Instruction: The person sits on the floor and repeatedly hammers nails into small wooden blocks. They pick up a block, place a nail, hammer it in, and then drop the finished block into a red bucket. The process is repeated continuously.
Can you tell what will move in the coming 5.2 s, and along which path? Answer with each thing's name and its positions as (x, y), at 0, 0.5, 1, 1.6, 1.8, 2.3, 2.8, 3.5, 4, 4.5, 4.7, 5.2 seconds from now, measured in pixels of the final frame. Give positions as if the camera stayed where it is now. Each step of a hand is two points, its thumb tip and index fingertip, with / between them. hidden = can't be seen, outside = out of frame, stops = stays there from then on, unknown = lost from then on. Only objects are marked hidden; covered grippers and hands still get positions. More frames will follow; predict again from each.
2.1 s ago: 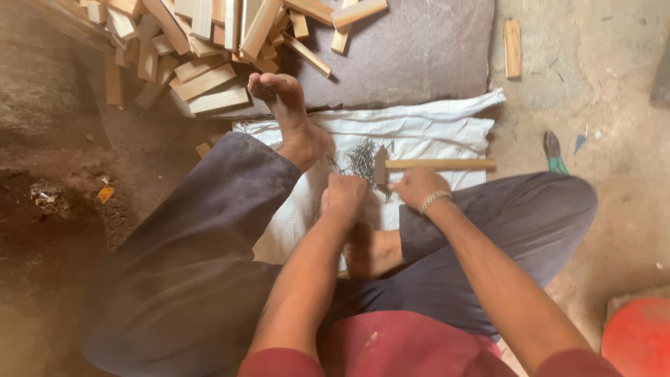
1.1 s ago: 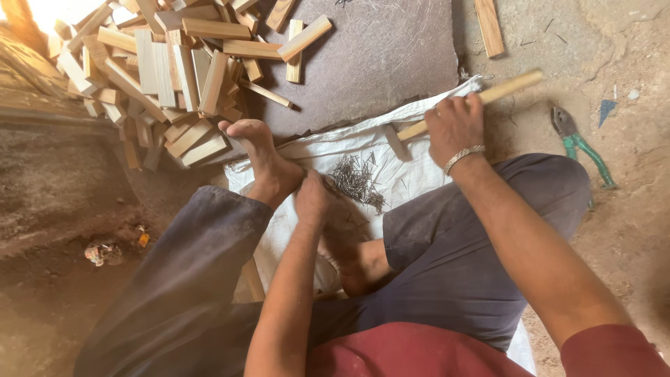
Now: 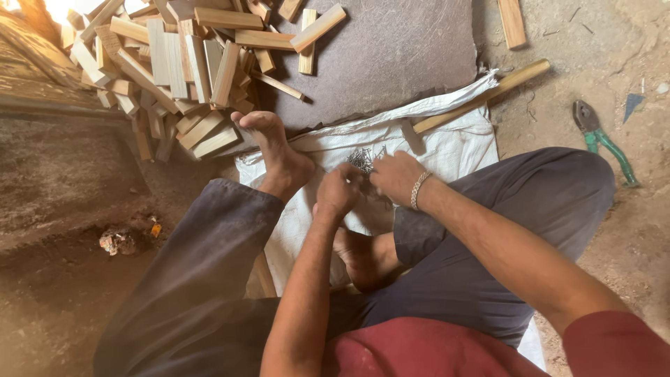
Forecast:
handful of metal nails: (363, 164) (358, 171) (360, 168) (352, 169) (354, 171) (363, 169) (363, 169) (363, 169) (363, 169) (363, 169) (363, 169) (346, 157)
left hand: (356, 179)/(355, 175) (351, 195)/(349, 195) (325, 180)/(323, 170) (322, 181)/(321, 180) (327, 180)/(320, 180) (357, 177)/(347, 165) (395, 220)/(386, 216) (380, 202)/(385, 192) (304, 153)/(302, 128) (261, 193)/(251, 181) (264, 179)/(266, 163) (326, 171)/(325, 172)
right hand: (382, 193)/(383, 184) (376, 181)/(378, 175) (362, 202)/(363, 202) (367, 183)/(367, 183) (371, 191)/(372, 187) (386, 168)/(390, 161) (413, 177)/(415, 175) (505, 230)/(523, 194) (430, 203)/(441, 161) (336, 204)/(338, 198) (374, 169)/(371, 163) (371, 173)/(353, 144)

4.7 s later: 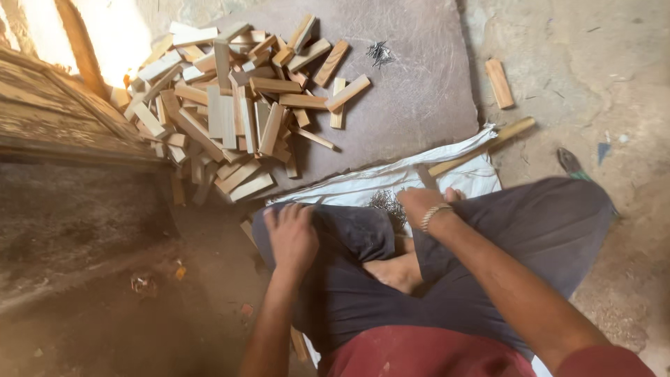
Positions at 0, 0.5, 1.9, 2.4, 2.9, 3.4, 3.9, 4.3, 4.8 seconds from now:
handful of metal nails: (388, 206) (374, 201) (385, 192) (378, 198) (393, 200) (411, 145) (394, 24) (384, 38) (384, 38)
left hand: (307, 223)/(309, 208) (355, 214)/(353, 215) (377, 209)/(371, 197) (310, 194)/(295, 189) (315, 189)/(302, 183) (315, 180)/(304, 177) (315, 176)/(305, 172) (316, 177)/(305, 174) (322, 197)/(310, 193)
right hand: (403, 212)/(399, 207) (396, 216)/(380, 189) (394, 216)/(383, 199) (388, 214)/(379, 201) (394, 209)/(390, 197) (405, 157)/(399, 151) (396, 38)/(396, 32) (401, 37)/(400, 22) (419, 205)/(416, 181)

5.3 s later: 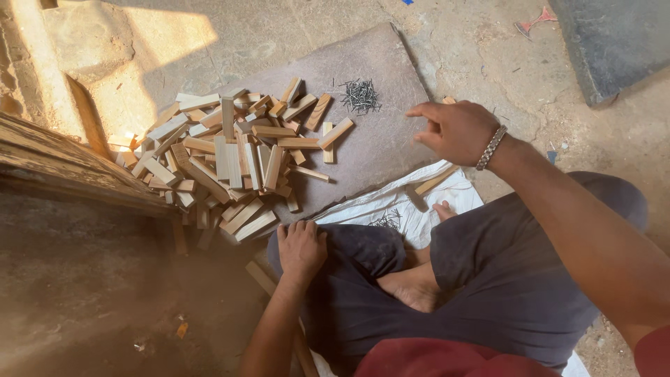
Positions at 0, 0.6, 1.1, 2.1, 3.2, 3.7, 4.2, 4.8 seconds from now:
wooden-handled hammer: (440, 177) (440, 177) (440, 177) (431, 158) (466, 148) (405, 133) (405, 164) (404, 161)
orange-brown wooden block: (450, 102) (450, 102) (438, 98) (363, 144) (352, 134) (344, 128) stops
small metal nail: hidden hidden hidden hidden (351, 88) (337, 121) (352, 110) (354, 111)
left hand: (324, 235)/(313, 227) (322, 205)/(319, 200) (318, 126)/(311, 117) (366, 141)/(367, 133) (357, 96)/(351, 98) (342, 120)/(339, 118) (358, 110)/(356, 107) (356, 109)/(356, 109)
right hand: (425, 144)/(414, 117) (454, 156)/(448, 156) (450, 105)/(450, 102) (441, 151)/(437, 147) (466, 131)/(462, 129) (421, 130)/(421, 122) (410, 156)/(404, 155) (409, 148)/(402, 151)

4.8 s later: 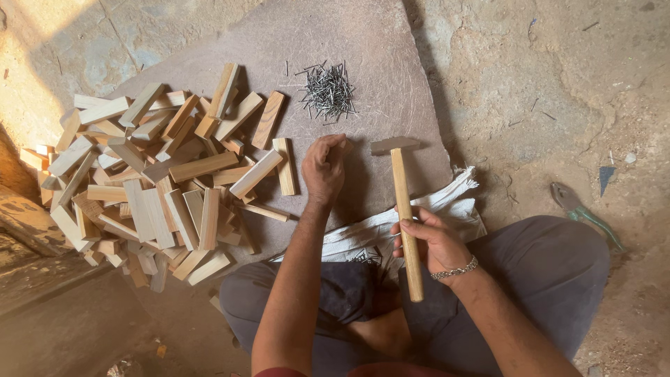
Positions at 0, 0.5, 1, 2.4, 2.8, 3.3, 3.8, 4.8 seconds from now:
wooden-handled hammer: (404, 212) (410, 212) (402, 192) (383, 187) (386, 181) (432, 192) stops
orange-brown wooden block: (333, 153) (334, 154) (336, 154) (339, 151) (335, 150) (329, 151) (315, 179) (325, 160)
left hand: (340, 141)/(341, 141) (343, 142)/(342, 140) (350, 145)/(333, 125) (337, 149)/(326, 130) (336, 147)/(325, 132) (337, 151)/(323, 146) (317, 180)/(288, 182) (318, 126)/(312, 124)
right hand: (405, 222)/(397, 218) (413, 218)/(399, 205) (398, 216)/(408, 181) (384, 205)/(384, 175) (391, 205)/(389, 174) (425, 206)/(435, 168) stops

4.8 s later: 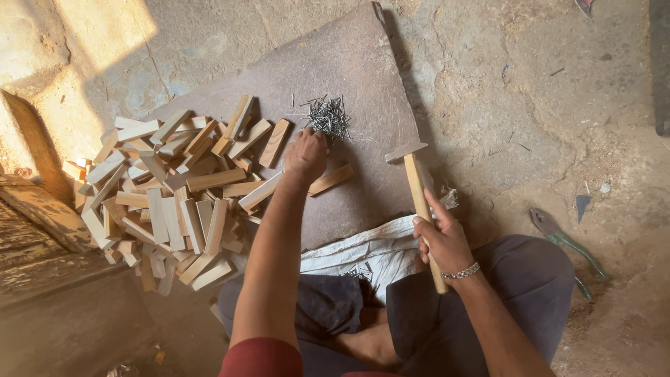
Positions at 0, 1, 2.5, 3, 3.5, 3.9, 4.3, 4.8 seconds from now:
wooden-handled hammer: (423, 212) (410, 216) (379, 205) (387, 202) (403, 207) (406, 217) (414, 220) (407, 221)
orange-brown wooden block: (330, 179) (338, 179) (337, 174) (339, 177) (337, 173) (327, 172) (453, 82) (490, 97)
small metal nail: (314, 131) (346, 174) (342, 167) hidden hidden hidden hidden hidden
left hand: (325, 148)/(320, 146) (349, 173)/(348, 169) (352, 170)/(331, 145) (350, 170)/(327, 145) (339, 170)/(333, 153) (325, 182)/(328, 175) (455, 102)/(441, 95) (295, 210)/(279, 199)
right hand: (414, 221)/(424, 191) (401, 228)/(412, 195) (382, 228)/(383, 197) (386, 225)/(388, 197) (396, 224)/(406, 193) (405, 220)/(414, 196) (410, 219)/(415, 199) (403, 223)/(410, 202)

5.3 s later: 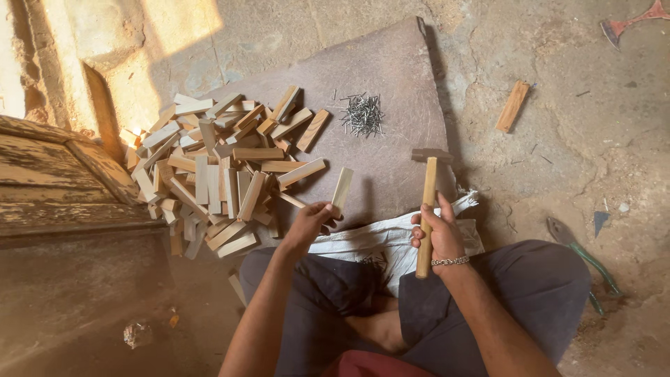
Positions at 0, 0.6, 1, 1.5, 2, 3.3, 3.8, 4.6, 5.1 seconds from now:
wooden-handled hammer: (427, 207) (434, 207) (433, 205) (430, 202) (421, 217) (425, 207) (425, 206) (405, 197) (410, 194)
pale yellow wooden block: (341, 193) (365, 181) (364, 177) (366, 171) stops
small metal nail: hidden hidden hidden (354, 133) (357, 132) (377, 157) (380, 156) (373, 159) hidden
left hand: (332, 204)/(339, 207) (346, 190)/(345, 186) (361, 183)/(358, 172) (362, 137)/(352, 141) (361, 131)/(358, 135) (379, 157)/(379, 155) (383, 158)/(381, 154) (383, 163)/(362, 137) (375, 163)/(367, 143)
right hand: (425, 206)/(430, 191) (429, 203)/(437, 187) (428, 202)/(439, 186) (425, 202)/(436, 186) (410, 221)/(428, 199) (423, 206)/(429, 188) (416, 211)/(430, 186) (405, 214)/(410, 184) (409, 214)/(411, 185)

